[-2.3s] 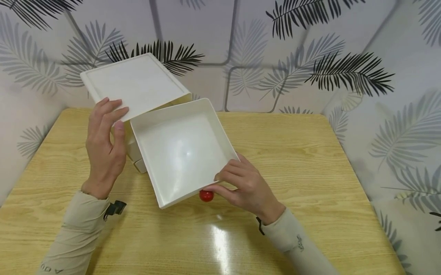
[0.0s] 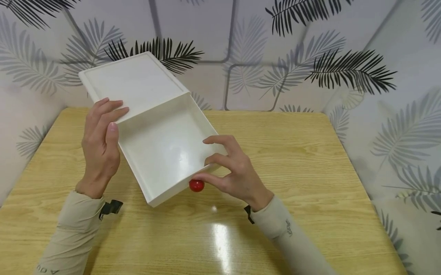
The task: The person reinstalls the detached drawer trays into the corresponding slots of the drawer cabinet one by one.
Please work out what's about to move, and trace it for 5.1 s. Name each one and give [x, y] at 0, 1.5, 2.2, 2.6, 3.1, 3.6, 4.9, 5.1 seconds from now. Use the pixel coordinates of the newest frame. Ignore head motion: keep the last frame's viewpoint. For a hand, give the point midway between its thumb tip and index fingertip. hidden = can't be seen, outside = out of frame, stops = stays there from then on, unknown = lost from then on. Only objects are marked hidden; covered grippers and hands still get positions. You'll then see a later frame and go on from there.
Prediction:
white drawer tray with red knob: [172, 148] [167, 132] [166, 134] [163, 131] [161, 129] [158, 127] [155, 123] [154, 121]
right hand: [205, 171] [200, 128] [199, 128] [197, 124] [194, 120] [191, 118] [187, 114] [186, 114]

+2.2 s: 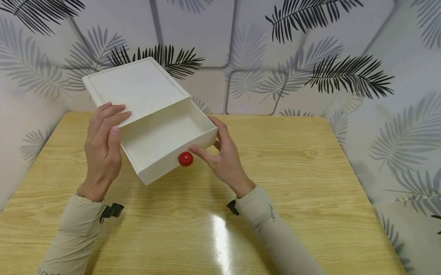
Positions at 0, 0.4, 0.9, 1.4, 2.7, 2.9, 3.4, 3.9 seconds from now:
white drawer tray with red knob: [167, 140] [165, 136] [163, 134] [160, 133] [157, 128] [156, 127] [155, 126] hidden
left hand: [132, 122] [131, 121] [131, 120] [131, 121] [132, 122] [138, 124] [141, 123] unknown
right hand: [201, 133] [198, 130] [195, 126] [193, 123] [188, 120] stops

